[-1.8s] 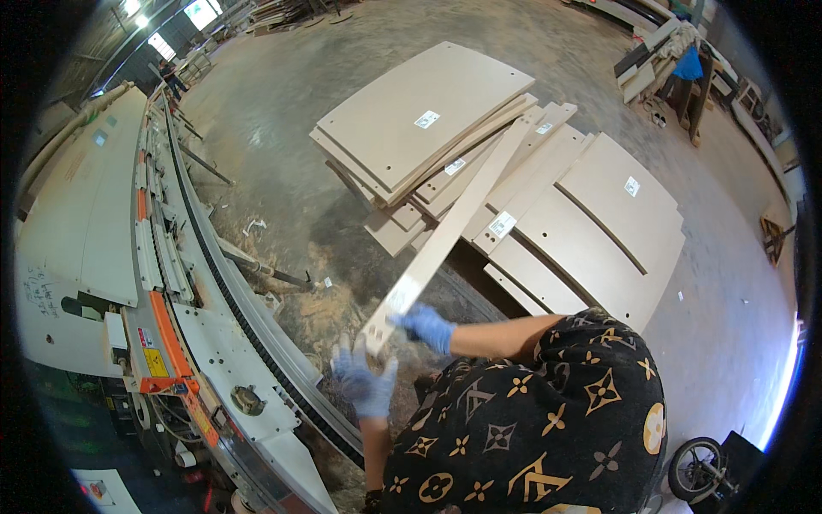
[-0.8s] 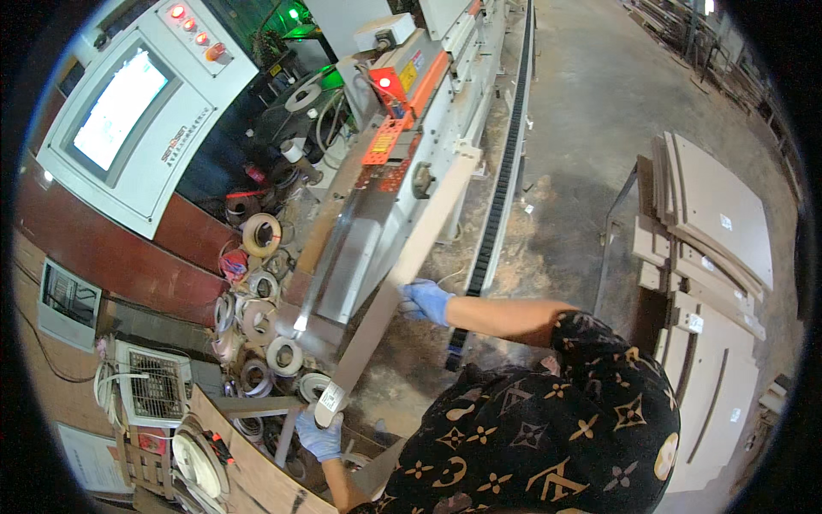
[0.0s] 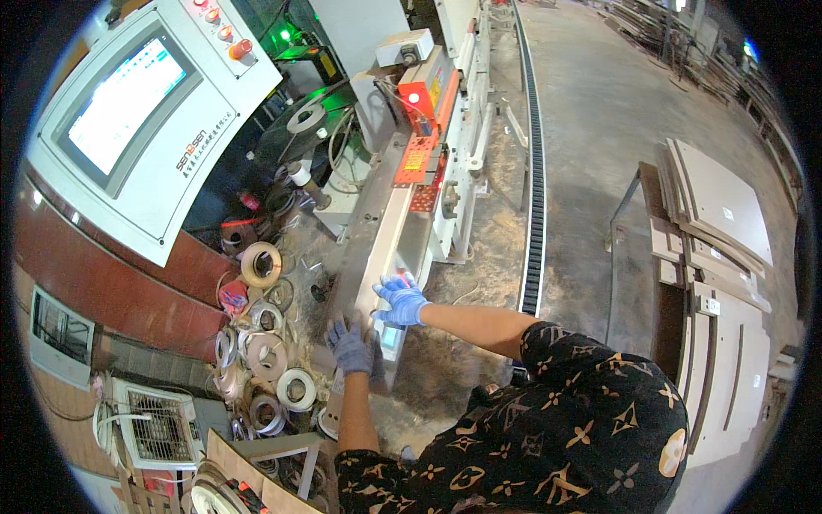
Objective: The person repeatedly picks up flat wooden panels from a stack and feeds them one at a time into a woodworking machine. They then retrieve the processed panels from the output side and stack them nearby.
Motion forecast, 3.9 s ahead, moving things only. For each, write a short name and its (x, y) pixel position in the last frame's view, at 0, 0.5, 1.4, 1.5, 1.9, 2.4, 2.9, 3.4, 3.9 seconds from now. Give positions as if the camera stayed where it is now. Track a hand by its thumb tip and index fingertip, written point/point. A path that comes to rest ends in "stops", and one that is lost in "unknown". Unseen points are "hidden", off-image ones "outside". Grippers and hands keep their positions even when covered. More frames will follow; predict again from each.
long narrow wooden strip: (381, 257) (387, 233) (469, 230) (469, 230) hidden hidden hidden hidden hidden
short wooden strip with label: (731, 308) (731, 308) (740, 305) (740, 302) (678, 281) (598, 296) (451, 253) (431, 224) (432, 211)
left hand: (373, 333)/(354, 315) (379, 303)/(364, 286) (534, 300)/(524, 279) (537, 301)/(530, 281) (621, 336)/(624, 302) (532, 379)/(522, 361) (421, 330)/(403, 315) (413, 284)/(394, 268) (415, 273)/(395, 258)
right hand: (375, 316)/(377, 285) (443, 335)/(438, 319) (708, 298)/(701, 303) (707, 293)/(700, 296) (620, 320)/(613, 308) (581, 297)/(572, 301) (441, 286)/(439, 285) (545, 331)/(542, 315) (540, 357)/(537, 343)

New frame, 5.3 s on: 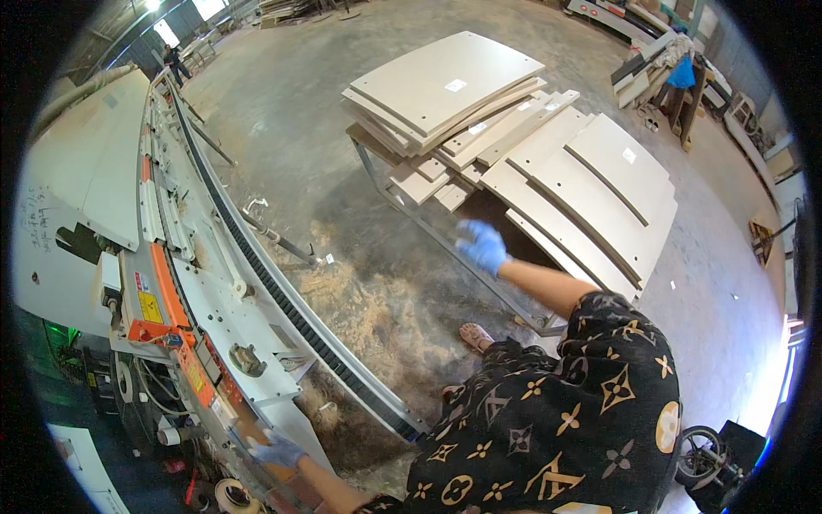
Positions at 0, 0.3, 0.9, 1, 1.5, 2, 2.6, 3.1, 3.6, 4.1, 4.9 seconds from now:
slim wooden strip with label: (528, 127) (521, 127) (454, 163) (468, 149) (277, 408) (251, 473) (225, 445) (219, 422) hidden hidden hidden
small square wooden panel: (616, 164) (616, 164) (616, 164) (616, 164) (616, 164) (616, 164) (616, 164) (616, 164) (618, 172) (605, 169) (396, 279)
left hand: (259, 432)/(248, 441) (321, 440)/(305, 450) (421, 325)/(372, 312) (445, 307)/(383, 286) (353, 444)/(311, 450) (305, 486)/(287, 492) (271, 460)/(256, 463) (238, 429)/(223, 432) (315, 384)/(293, 377) (386, 277)/(370, 263) (401, 340)/(399, 330)
right hand: (450, 257)/(453, 243) (479, 169)/(485, 157) (471, 197)/(461, 185) (488, 159)/(468, 132) (285, 218)/(270, 189) (370, 351)/(358, 343) (418, 345)/(415, 339) (456, 332)/(456, 324) (621, 222)/(638, 216) (629, 192)/(644, 197) (469, 264)/(459, 256)

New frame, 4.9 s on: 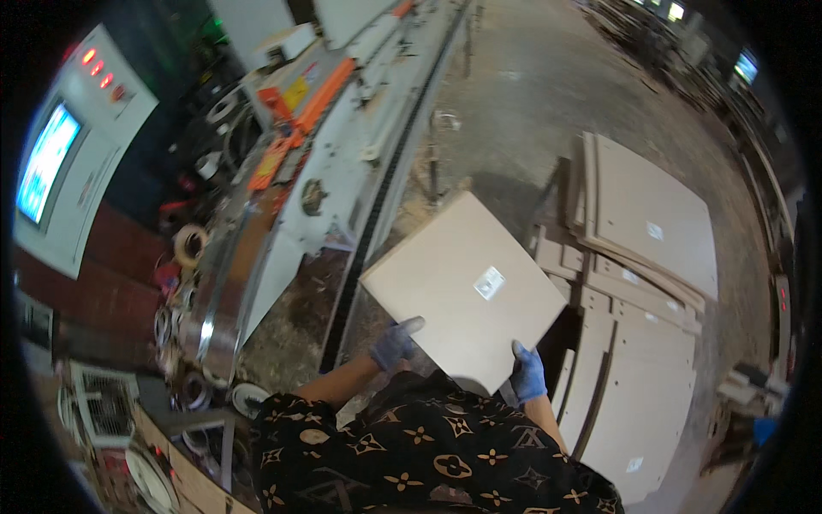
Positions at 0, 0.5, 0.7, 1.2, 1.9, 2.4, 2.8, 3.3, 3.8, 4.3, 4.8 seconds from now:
small square wooden panel: (465, 290) (283, 251) (276, 237) (300, 188) (382, 80) (382, 80) (382, 80) (382, 80) (382, 80) (382, 80) hidden
medium wooden panel with drilled holes: (636, 418) (636, 418) (636, 418) (636, 418) (634, 412) (660, 428) (639, 445) (509, 384) (236, 279) (191, 247) (243, 188)
left hand: (416, 322)/(425, 316) (301, 288)/(310, 282) (291, 267)/(303, 258) (309, 215)/(325, 207) (359, 189)/(361, 185) (598, 346)/(609, 322) (556, 360)/(556, 348) (425, 363)/(424, 356) (243, 323)/(255, 313) (271, 294)/(291, 278) (285, 233)/(302, 225)
right hand: (514, 343)/(518, 330) (330, 252)/(337, 244) (328, 252)/(337, 244) (465, 297)/(465, 291) (592, 466)/(598, 483) (593, 462)/(600, 474) (564, 483)/(570, 491) (574, 437)/(576, 435) (395, 281)/(400, 277) (323, 273)/(363, 252) (327, 224)/(354, 219)

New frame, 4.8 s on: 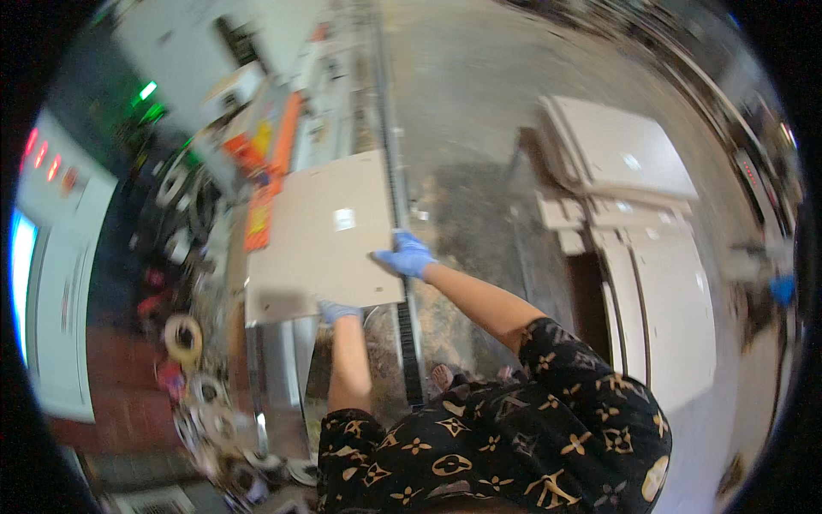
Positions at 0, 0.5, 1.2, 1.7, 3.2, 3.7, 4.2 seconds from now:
medium wooden panel with drilled holes: (324, 235) (376, 186) (740, 198) (740, 198) (740, 198) (740, 198) hidden
large wooden panel with drilled holes: (669, 308) (669, 308) (681, 317) (658, 335) (364, 286) (364, 226) (385, 178)
left hand: (318, 282)/(330, 269) (346, 243)/(342, 240) (610, 290)/(609, 266) (573, 323)/(570, 319) (335, 345)/(338, 334) (322, 280)/(332, 271) (359, 267)/(347, 255)
right hand: (375, 257)/(393, 245) (628, 350)/(643, 349) (677, 396)/(678, 402) (670, 410)/(660, 415) (470, 273)/(474, 251) (456, 216)/(454, 201) (619, 332)/(633, 329)

